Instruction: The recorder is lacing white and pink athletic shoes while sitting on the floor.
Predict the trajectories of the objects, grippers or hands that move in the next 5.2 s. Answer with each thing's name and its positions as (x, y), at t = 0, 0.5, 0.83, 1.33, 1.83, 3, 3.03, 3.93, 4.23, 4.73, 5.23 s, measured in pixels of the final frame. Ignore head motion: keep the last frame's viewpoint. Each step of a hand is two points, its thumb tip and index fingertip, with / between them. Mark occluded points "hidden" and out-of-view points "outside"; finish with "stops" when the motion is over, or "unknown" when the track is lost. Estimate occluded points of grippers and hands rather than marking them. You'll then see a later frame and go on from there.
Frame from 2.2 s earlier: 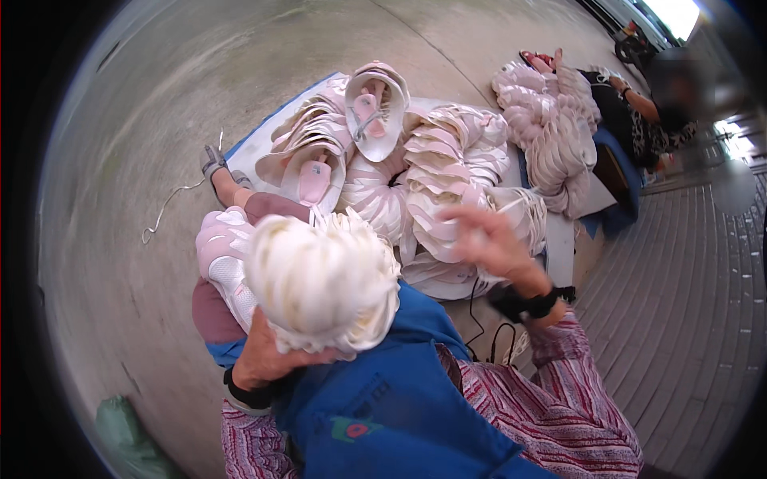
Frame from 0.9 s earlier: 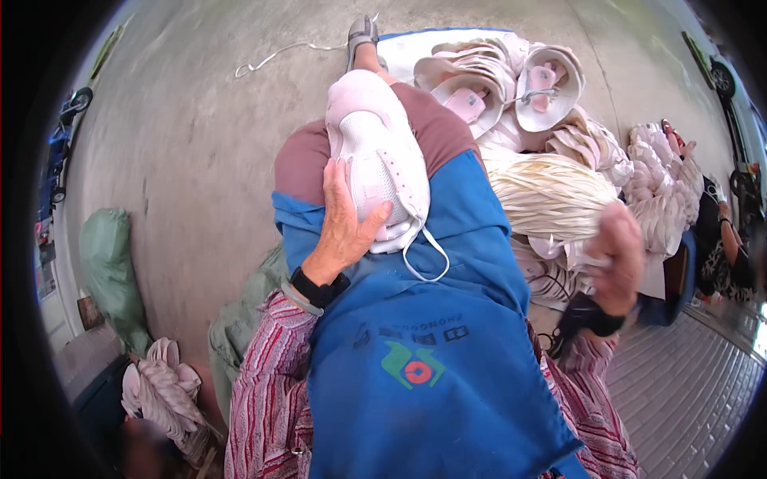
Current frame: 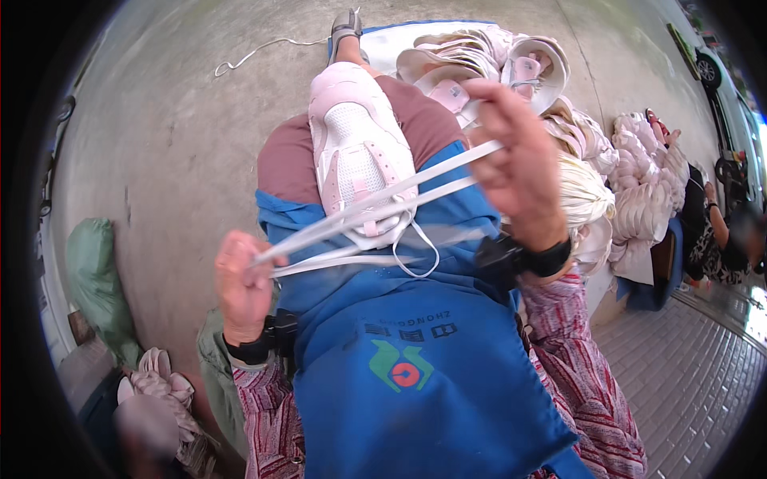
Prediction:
white shoelace: (378, 204) (407, 200) (382, 217) (326, 240) (337, 242) (369, 231) (370, 230) (363, 228) (363, 234) (343, 241) (352, 241)
left hand: (239, 247)/(252, 245) (257, 248)/(264, 245) (280, 234)/(288, 231) (296, 243)/(309, 228) (247, 261)/(261, 281) (330, 195)/(324, 195) (338, 195)/(329, 196) (350, 179)/(333, 186) (352, 182)/(337, 189) (334, 163)/(329, 172) (345, 158)/(335, 167)
right hand: (497, 88)/(466, 86) (568, 132)/(557, 127) (531, 140)/(531, 129) (344, 251)/(338, 237) (408, 190)/(402, 184) (434, 156)/(437, 150) (424, 165)/(428, 160) (374, 149)/(375, 144) stops

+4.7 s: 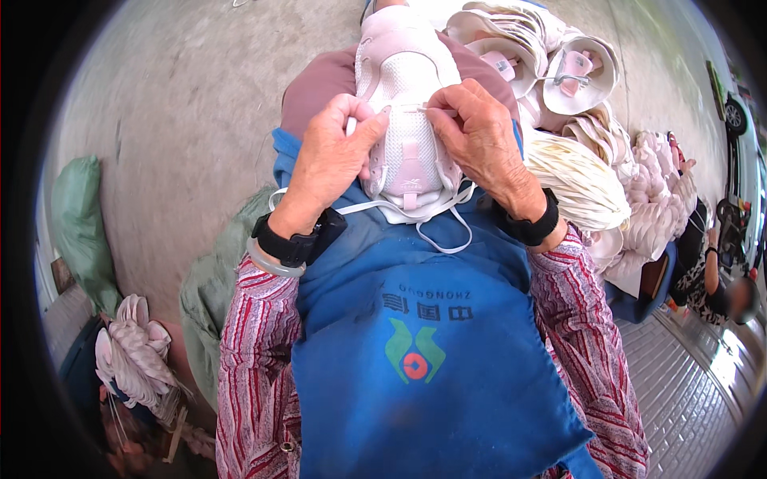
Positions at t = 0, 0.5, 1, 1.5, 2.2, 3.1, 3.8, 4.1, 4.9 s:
left hand: (385, 115)/(373, 124) (396, 113)/(379, 119) (399, 115)/(379, 119) (402, 122)/(390, 114) (401, 123)/(388, 113) (400, 117)/(392, 109) (399, 111)/(392, 105) (394, 121)/(384, 113) (390, 126)/(378, 118)
right hand: (436, 113)/(439, 109) (435, 114)/(436, 109) (433, 114)/(434, 108) (428, 113)/(431, 106) (434, 114)/(433, 109) (428, 115)/(432, 108) (428, 112)/(427, 104) (426, 116)/(424, 106) (421, 121)/(424, 103)

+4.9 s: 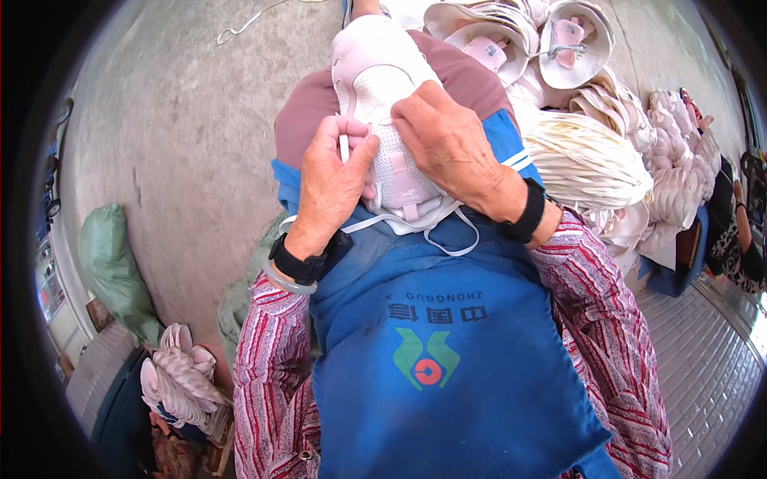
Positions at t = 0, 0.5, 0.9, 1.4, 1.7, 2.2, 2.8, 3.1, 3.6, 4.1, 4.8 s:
white and pink shoe upper: (386, 127) (404, 126) (403, 126) (399, 127) (401, 124) (397, 124) (392, 124) (397, 129) (388, 119) (393, 127) (384, 113)
white shoelace: (381, 219) (386, 219) (385, 219) (381, 221) (384, 219) (384, 219) (382, 221) (383, 221) (384, 219) (384, 227) (380, 236)
left hand: (378, 141)/(365, 135) (378, 126)/(375, 113) (378, 124)/(374, 114) (376, 127)/(373, 114) (379, 125)/(378, 111) (367, 128)/(364, 117) (377, 129)/(371, 121) (367, 134)/(363, 130) (360, 123)/(354, 120) (388, 165)/(365, 160) (392, 170)/(367, 165)
right hand: (406, 130)/(405, 111) (445, 130)/(448, 105) (443, 128)/(444, 105) (438, 128)/(440, 107) (424, 141)/(432, 117) (415, 132)/(422, 122) (407, 130)/(413, 121) (421, 143)/(429, 115) (408, 131)/(416, 95) (404, 139)/(387, 119) (386, 135)/(385, 125)

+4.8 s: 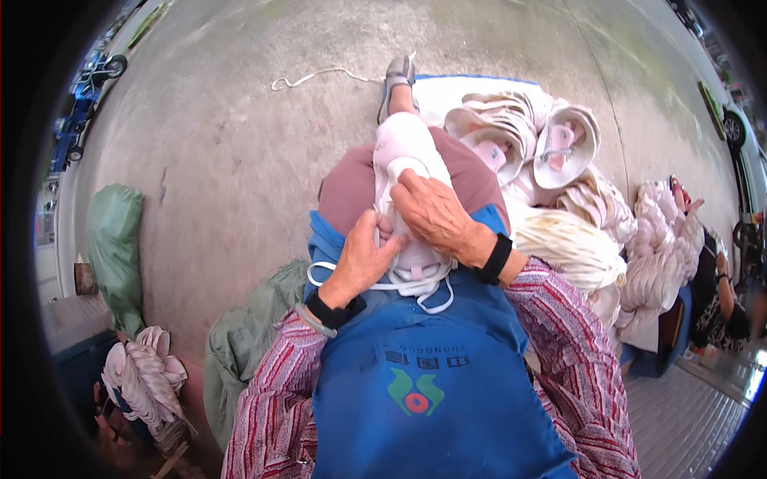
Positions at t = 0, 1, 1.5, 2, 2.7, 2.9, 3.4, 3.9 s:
white and pink shoe upper: (405, 192) (414, 194) (411, 186) (412, 186) (422, 189) (424, 197) stops
white shoelace: (383, 286) (412, 218) (399, 221) (397, 219) (411, 222) (415, 208) (421, 204) (406, 193)
left hand: (402, 237)/(384, 230) (398, 223)/(391, 224) (384, 202)/(380, 212) (383, 195)/(379, 208) (388, 207)/(396, 222) (404, 208)/(409, 218) (414, 211)/(426, 217) (308, 195)/(329, 205)
right hand: (403, 209)/(404, 201) (411, 240)/(411, 231) (402, 218)/(403, 211) (411, 210)/(412, 209) (424, 234)/(421, 232) (425, 213)/(416, 210) (426, 214)/(421, 202) (458, 237)/(465, 223)

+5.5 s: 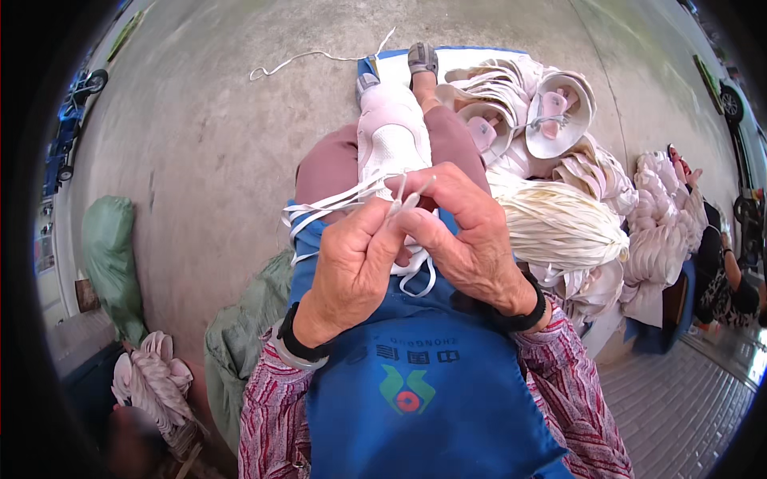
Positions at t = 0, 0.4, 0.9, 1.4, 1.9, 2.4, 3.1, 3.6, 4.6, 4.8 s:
white and pink shoe upper: (394, 162) (394, 162) (394, 162) (394, 162) (394, 162) (386, 185) (393, 182) stops
white shoelace: (360, 195) (355, 199) (392, 178) stops
left hand: (400, 215)/(413, 216) (384, 218)/(410, 216) (119, 300)/(125, 291) (317, 190)/(329, 182) (359, 192)/(359, 173) (360, 187)/(358, 179) (355, 183)/(355, 180) (349, 216)/(351, 209) (364, 182)/(361, 181) (360, 172)/(357, 173)
right hand: (404, 218)/(401, 187) (454, 193)/(436, 201) (684, 198)/(687, 188) (429, 186)/(432, 178) (461, 171)/(455, 154) (420, 175)/(421, 168) (437, 183)/(444, 174) (481, 194)/(477, 184) (434, 172)/(439, 171) (433, 171)/(434, 169)

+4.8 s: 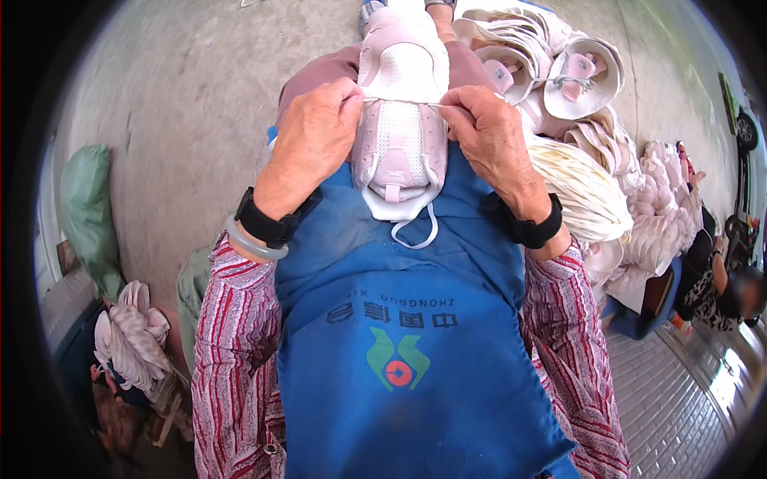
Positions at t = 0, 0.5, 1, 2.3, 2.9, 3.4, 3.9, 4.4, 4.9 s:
white and pink shoe upper: (401, 113) (401, 111) (401, 112) (402, 104) (404, 107) (407, 88) stops
white shoelace: (401, 102) (401, 99) (401, 99) (403, 92) (404, 99) (404, 84) (390, 97) (384, 100) (387, 90)
left hand: (359, 96)/(356, 98) (365, 88)/(359, 91) (370, 92)/(361, 96) (413, 111)/(373, 70) (400, 119)/(362, 77) (384, 133)/(376, 82) (383, 139)/(373, 96) (376, 123)/(374, 88) (374, 114)/(375, 87)
right hand: (448, 106)/(449, 104) (445, 103)/(448, 103) (427, 102)/(435, 108) (441, 115)/(438, 98) (441, 121)/(435, 101) (430, 122)/(423, 110) (394, 135)/(395, 121) (387, 119)/(398, 112) (384, 110)/(400, 109)

